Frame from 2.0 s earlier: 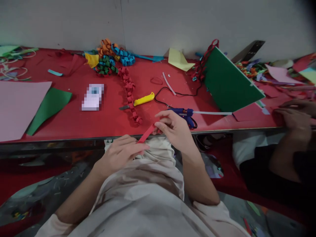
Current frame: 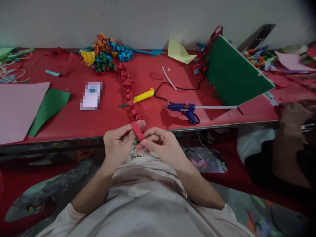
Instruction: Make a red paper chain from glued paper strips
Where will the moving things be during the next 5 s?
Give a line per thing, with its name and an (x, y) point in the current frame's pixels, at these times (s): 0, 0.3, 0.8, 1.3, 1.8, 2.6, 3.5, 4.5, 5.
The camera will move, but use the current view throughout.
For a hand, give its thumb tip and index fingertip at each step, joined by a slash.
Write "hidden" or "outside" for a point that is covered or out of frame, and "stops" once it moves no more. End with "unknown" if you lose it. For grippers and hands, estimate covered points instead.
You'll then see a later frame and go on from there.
red paper strip: (138, 131) (140, 133) (141, 137) (139, 137) (143, 136) (170, 122) (149, 116) (136, 123) (133, 124)
left hand: (137, 130)/(140, 124) (144, 137)/(148, 134) (140, 136)/(144, 144) (140, 141)/(144, 133) (136, 135)/(136, 132) (135, 117)/(138, 108) (131, 117)/(127, 105) (134, 127)/(133, 121) (134, 125)/(130, 120)
right hand: (140, 141)/(145, 137) (146, 133)/(146, 134) (148, 142)/(138, 137) (145, 140)/(146, 143) (156, 138)/(152, 133) (169, 124)/(170, 121) (142, 117)/(144, 112) (143, 124)/(142, 117) (142, 129)/(135, 128)

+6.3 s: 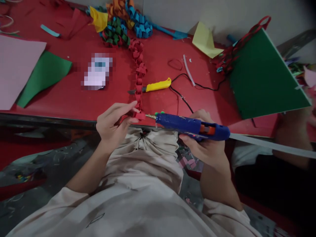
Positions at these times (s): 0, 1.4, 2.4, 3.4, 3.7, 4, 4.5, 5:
red paper strip: (140, 117) (136, 122) (141, 115) (142, 118) (142, 119) (146, 118) (147, 113) (149, 114)
blue hot glue gun: hidden (181, 128) (202, 112) (201, 109) stops
left hand: (138, 117)/(137, 102) (141, 121)/(137, 106) (141, 121)/(138, 108) (142, 122)/(136, 114) (142, 122)/(142, 118) (144, 122)/(144, 121) (146, 117)/(135, 114) (146, 120)/(144, 119)

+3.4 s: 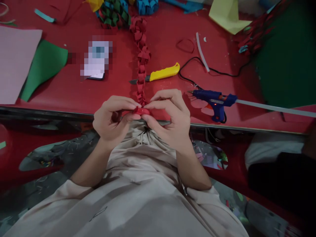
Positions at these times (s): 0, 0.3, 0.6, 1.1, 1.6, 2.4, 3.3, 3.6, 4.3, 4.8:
red paper chain: (143, 61) (142, 61) (144, 59) (142, 54) (141, 57) (140, 58) (141, 61) stops
red paper strip: (142, 112) (143, 112) (146, 111) (148, 105) (151, 106) (149, 114) (150, 117) (146, 113) (152, 117) (151, 115)
left hand: (142, 117)/(134, 107) (142, 116)/(141, 112) (145, 116)/(144, 115) (146, 111)/(134, 107) (147, 114)/(145, 112) (154, 123)/(154, 108) (152, 122)/(154, 108) (150, 125)/(150, 106) (152, 121)/(151, 111) (155, 128)/(147, 110)
right hand: (143, 115)/(145, 109) (144, 113)/(145, 109) (146, 113)/(145, 107) (150, 114)/(152, 109) (151, 114)/(152, 116) (149, 123)/(148, 117) (145, 132)/(149, 121) (154, 120)/(159, 115) (155, 118)/(154, 120) (152, 124)/(151, 121)

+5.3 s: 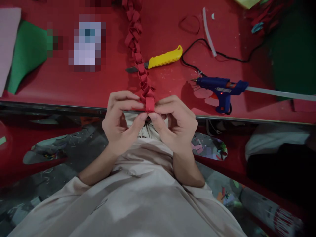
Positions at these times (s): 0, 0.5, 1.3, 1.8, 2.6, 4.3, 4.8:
red paper chain: (134, 45) (135, 48) (132, 40) (126, 40) (122, 23) outside outside
red paper strip: (150, 105) (152, 107) (156, 120) (156, 122) (149, 88) (137, 5) (127, 57)
red paper strip: (190, 24) (190, 24) (190, 24) (190, 24) (190, 24) (184, 21) (164, 53)
left hand: (148, 114)/(144, 109) (151, 115)/(148, 113) (156, 130)/(152, 129) (156, 131)/(153, 131) (150, 95)/(149, 80) (147, 19)/outside (142, 63)/(125, 40)
right hand: (148, 119)/(150, 116) (150, 116)/(154, 120) (150, 134)/(156, 135) (152, 135)/(155, 137) (148, 92)/(151, 94) (184, 19)/(190, 10) (188, 41)/(179, 62)

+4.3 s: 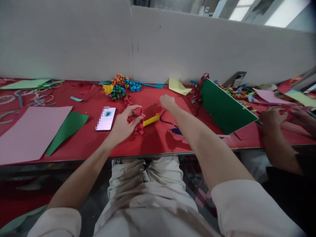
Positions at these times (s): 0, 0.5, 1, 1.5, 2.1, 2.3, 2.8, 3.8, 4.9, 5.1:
red paper chain: (130, 107) (126, 113) (128, 115) (128, 116) (129, 117) (129, 116) (130, 117) (133, 119) (127, 123) (127, 123)
red paper strip: (138, 113) (136, 130) (139, 133) (144, 136) (142, 139) (137, 137) hidden hidden hidden hidden
red paper strip: (157, 105) (151, 128) (149, 133) (150, 136) (148, 142) (146, 142) (142, 140) (137, 142) (137, 148) (137, 148)
blue hot glue gun: (177, 131) (177, 131) (177, 131) (177, 131) (177, 131) (177, 131) (177, 131) (177, 131) (168, 155) (170, 154)
left hand: (142, 117)/(141, 107) (142, 132)/(135, 125) (141, 136)/(139, 128) (143, 139)/(143, 131) (144, 140)/(142, 135) (139, 136)/(134, 134) (140, 144)/(136, 142) (137, 144)/(136, 141) (139, 150)/(139, 147) (139, 150)/(140, 147)
right hand: (157, 105)/(159, 101) (158, 125)/(157, 130) (152, 135)/(158, 141) (153, 136)/(158, 142) (147, 139)/(150, 148) (147, 145)/(141, 135) (149, 141)/(146, 136) (198, 150)/(200, 148) (164, 160)/(172, 158) (164, 159)/(173, 158)

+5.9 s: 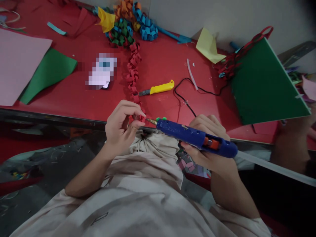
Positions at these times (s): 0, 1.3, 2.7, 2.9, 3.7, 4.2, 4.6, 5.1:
red paper chain: (133, 74) (133, 76) (136, 74) (136, 74) (140, 74) (143, 75) (145, 73) (145, 73)
red paper strip: (141, 118) (144, 118) (146, 118) (145, 117) (151, 117) (157, 118) (150, 116) (146, 112)
blue hot glue gun: (197, 138) (210, 123) (210, 108) stops
left hand: (146, 121)/(144, 117) (142, 118)/(141, 115) (145, 120)/(144, 116) (144, 120)/(136, 111) (144, 122)/(152, 117) (146, 122)/(156, 120) (153, 121)/(153, 116) (154, 116)/(143, 122)
right hand: (177, 139)/(188, 140) (194, 127)/(200, 127) (150, 122)/(151, 119) (151, 120)/(151, 119) (156, 119)/(155, 119) (158, 117)/(157, 123) (156, 122)/(153, 120) (176, 129)/(171, 120)

